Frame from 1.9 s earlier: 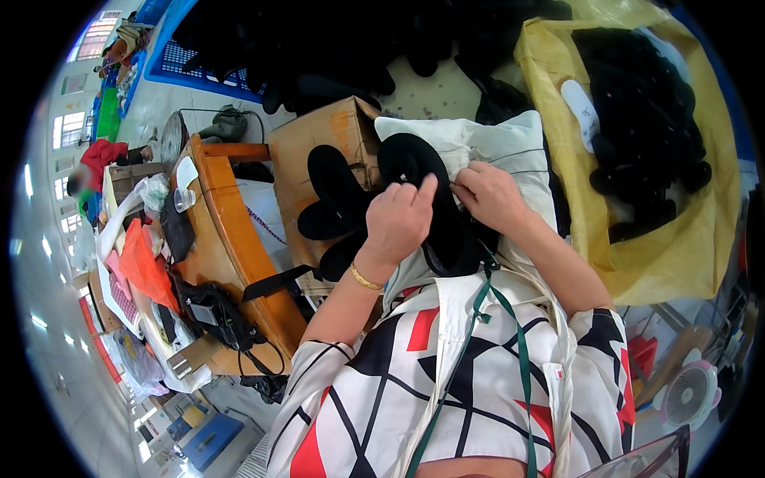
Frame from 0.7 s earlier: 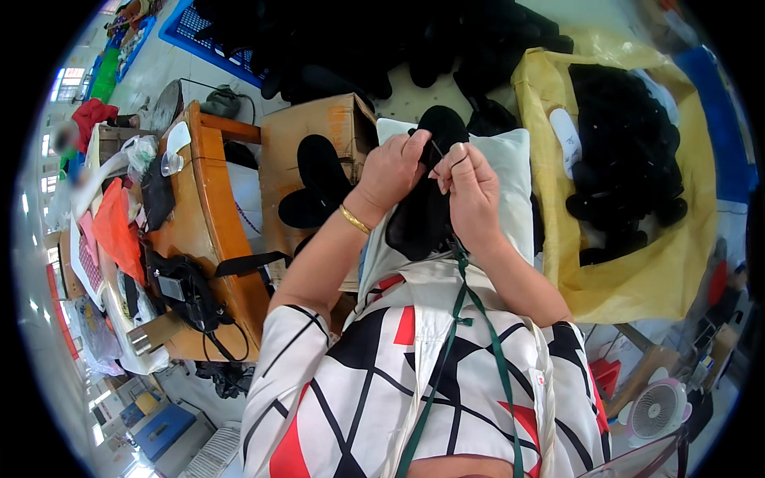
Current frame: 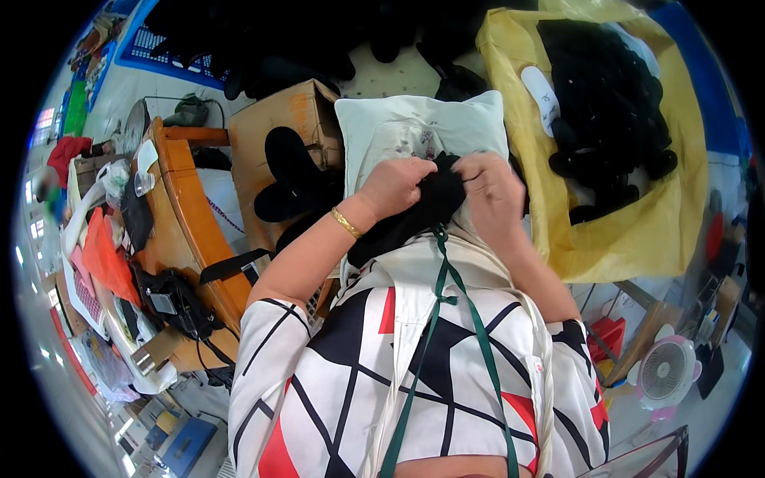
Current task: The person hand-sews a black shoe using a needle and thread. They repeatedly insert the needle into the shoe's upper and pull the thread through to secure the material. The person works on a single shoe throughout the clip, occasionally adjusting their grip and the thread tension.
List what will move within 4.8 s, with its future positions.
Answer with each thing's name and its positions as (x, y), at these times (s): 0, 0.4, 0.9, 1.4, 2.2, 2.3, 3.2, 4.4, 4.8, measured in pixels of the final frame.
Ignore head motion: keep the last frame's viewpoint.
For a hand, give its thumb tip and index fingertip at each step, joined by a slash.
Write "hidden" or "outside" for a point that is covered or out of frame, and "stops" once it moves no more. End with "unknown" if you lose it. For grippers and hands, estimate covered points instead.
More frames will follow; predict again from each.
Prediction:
black cloth shoe: (412, 213) (419, 211) (420, 213) (426, 213) (421, 214) (422, 212) (424, 213) (436, 202) (434, 207)
needle with black thread: (455, 171) (504, 168) (527, 215) (484, 202) (442, 179) (484, 176) (645, 224) (454, 222) (444, 199)
left hand: (416, 180)/(435, 170) (418, 182)/(433, 167) (438, 198)/(427, 198) (428, 178)/(424, 185) (428, 190)/(426, 194) (425, 189)/(422, 193) (434, 193)/(430, 184) (445, 206)/(436, 215) (430, 190)/(430, 197)
right hand: (465, 167)/(466, 169) (506, 171)/(509, 169) (525, 209)/(529, 206) (493, 208)/(490, 201) (444, 177)/(444, 179) (497, 160)/(491, 165) (665, 224)/(660, 226) (458, 226)/(464, 220) (454, 210)/(454, 203)

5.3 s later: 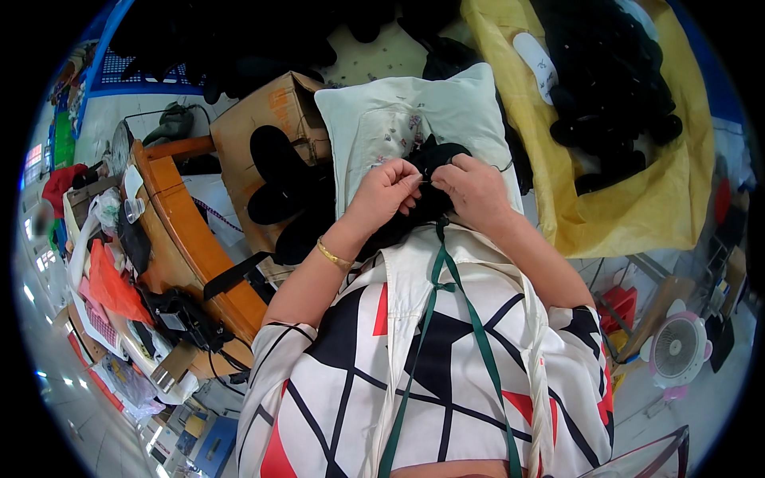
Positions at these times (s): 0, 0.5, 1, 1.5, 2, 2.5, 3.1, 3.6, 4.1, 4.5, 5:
needle with black thread: (428, 182) (575, 157) (663, 188) (666, 183) (733, 191) hidden (460, 163) hidden hidden hidden hidden
small thread scissors: hidden hidden hidden hidden hidden hidden hidden (442, 216) (461, 189) (453, 183) (452, 178)
left hand: (419, 176)/(420, 182) (432, 191)/(427, 188) (426, 189)/(429, 184) (425, 190)/(423, 186) (431, 175)/(421, 177) (436, 175)/(431, 175) (428, 157)/(426, 163) (428, 155)/(429, 161) (431, 160)/(431, 165) stops
right hand: (443, 185)/(442, 182) (596, 150)/(593, 151) (685, 194)/(680, 193) (682, 188)/(680, 191) (748, 208)/(745, 207) unknown

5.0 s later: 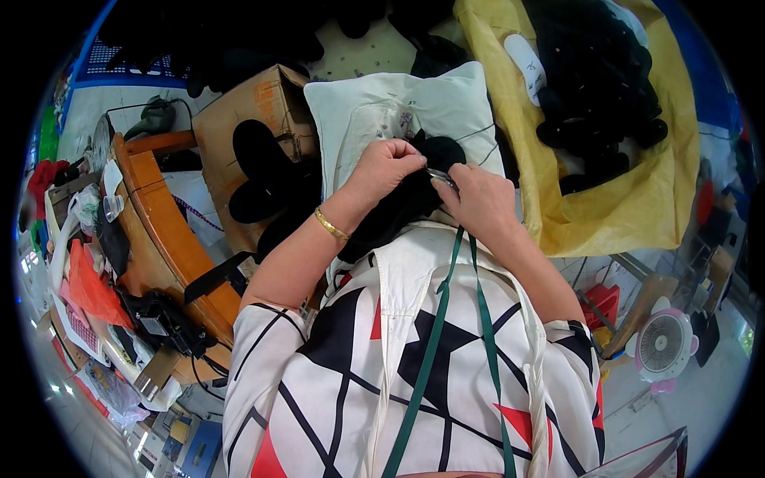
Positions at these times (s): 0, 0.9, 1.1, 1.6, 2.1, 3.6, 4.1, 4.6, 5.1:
black cloth shoe: (400, 203) (421, 199) (424, 189) (426, 185) (420, 176) (445, 100) hidden hidden hidden
needle with black thread: hidden (460, 177) (467, 183) (455, 176) hidden hidden (521, 139) (477, 155) (466, 167)
small thread scissors: (442, 177) (429, 214) stops
left hand: (423, 160)/(421, 165) (431, 181)/(426, 177) (420, 190)/(410, 195) (426, 192)/(427, 186) (407, 177)/(398, 181) (406, 175)/(397, 145) (351, 160)/(338, 142) (331, 153)/(321, 156) (428, 179)/(421, 172)
right hand: (438, 183)/(460, 187) (465, 187)/(470, 175) (475, 190)/(477, 182) (461, 183)/(457, 173) (450, 163)/(458, 149) (493, 138)/(482, 143) (536, 124)/(526, 117) (478, 157)/(474, 158) (471, 171)/(466, 165)

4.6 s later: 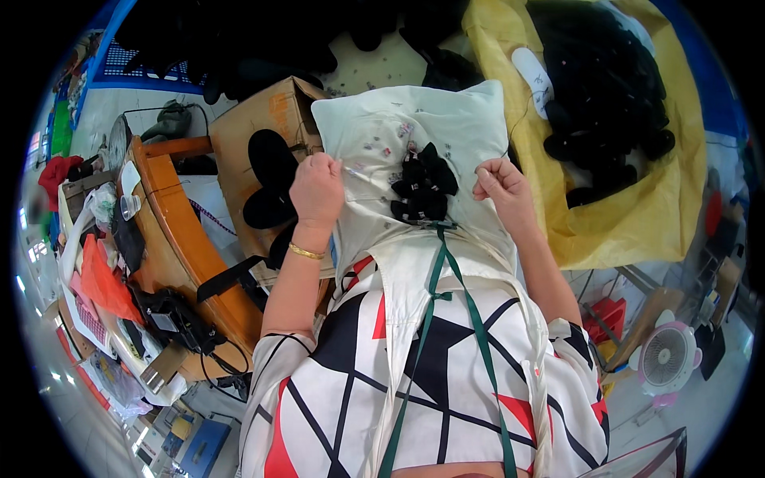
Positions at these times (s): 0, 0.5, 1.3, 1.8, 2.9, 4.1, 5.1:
needle with black thread: (480, 170) (470, 181) (443, 174) (424, 190) (438, 179) (422, 215) (418, 215)
small black bow: hidden (424, 195) (410, 191) (404, 195) (402, 183) (418, 222) (415, 229)
left hand: (342, 166)/(332, 168) (433, 193)/(427, 185) (419, 194)/(414, 182) (413, 198)/(409, 186) (400, 191)/(401, 172) (406, 228)/(409, 212) (405, 234)/(408, 218)
right hand: (481, 171)/(478, 173) (475, 185)/(470, 179) (442, 177)/(442, 178) (428, 190)/(431, 188) (435, 189)/(439, 191) (442, 222)/(431, 215) (433, 227)/(423, 221)

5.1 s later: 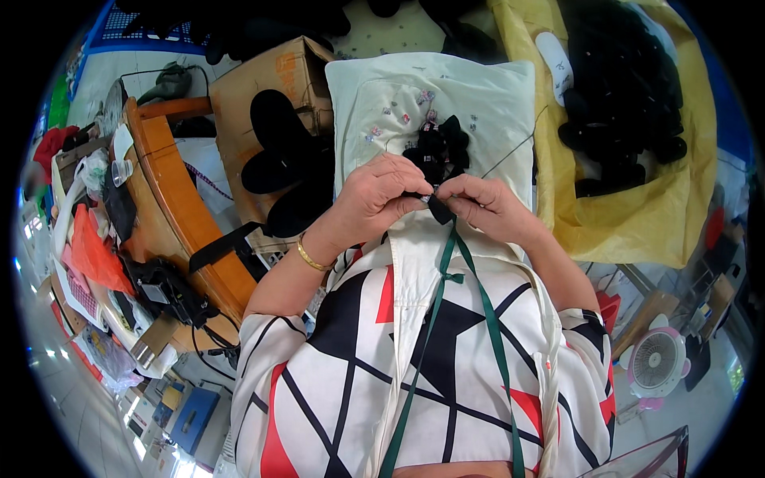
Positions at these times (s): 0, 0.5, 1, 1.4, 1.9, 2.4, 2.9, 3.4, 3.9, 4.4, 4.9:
black cloth shoe: (283, 134) (283, 134) (283, 134) (283, 134) (283, 134) (283, 134) (283, 134) (293, 132) (366, 156) stops
needle with black thread: (436, 189) (438, 195) (439, 199) (434, 188) (573, 166) (680, 221) (447, 144) (458, 143) (474, 138) (460, 138) (418, 129)
small black bow: (433, 203) (433, 212) (430, 208) (421, 193) (415, 168) (412, 161) hidden hidden hidden hidden hidden
left hand: (422, 208)/(426, 191) (424, 215)/(431, 199) (432, 223)/(434, 206) (430, 200)/(431, 187) (408, 177)/(413, 161) (408, 168)/(404, 162) (353, 118)/(348, 112) (269, 109)/(271, 118) (361, 162)/(351, 154) (376, 152)/(363, 168) (381, 154)/(382, 151)
right hand: (450, 203)/(441, 196) (445, 209)/(441, 205) (441, 207)/(435, 187) (442, 204)/(438, 193) (603, 156)/(600, 159) (691, 212)/(690, 208) (451, 155)/(454, 146) (456, 154)/(460, 148) (472, 145)/(471, 141) (462, 144)/(456, 143) (417, 140)/(413, 138)

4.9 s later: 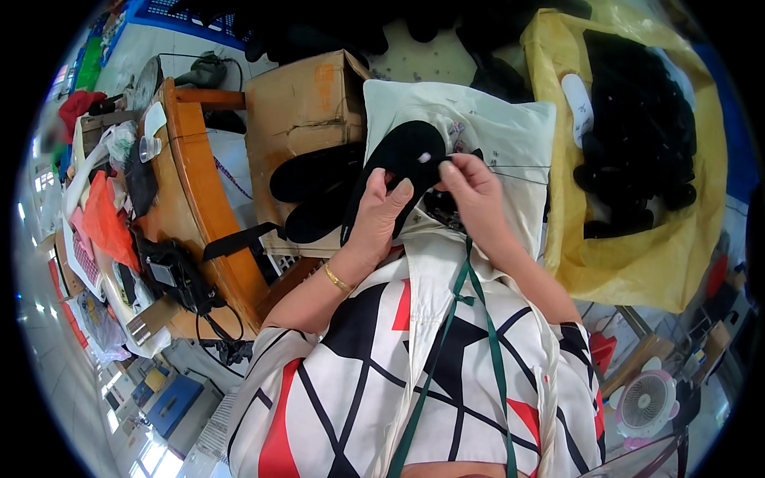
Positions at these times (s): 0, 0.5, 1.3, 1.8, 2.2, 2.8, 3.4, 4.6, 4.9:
black cloth shoe: (392, 179) (391, 176) (390, 179) (392, 185) (392, 184) (391, 184) (389, 189) (459, 169) (474, 176)
needle with black thread: (446, 159) (421, 168) (414, 176) (418, 181) (419, 181) (417, 178) (412, 167) (690, 269) (673, 280)
left hand: (410, 178)/(410, 175) (395, 163)/(405, 163) (401, 172)/(409, 168) (409, 177)/(415, 168) (404, 175)/(414, 179) (402, 170)/(407, 175) (420, 180)/(429, 173) (455, 205)/(454, 188) (473, 203)/(461, 184)
right hand: (444, 169)/(440, 167) (432, 180)/(428, 177) (425, 187)/(422, 184) (425, 185)/(424, 188) (428, 188)/(425, 184) (425, 186)/(424, 179) (431, 175)/(433, 166) (704, 282)/(699, 281) (686, 285)/(682, 285)

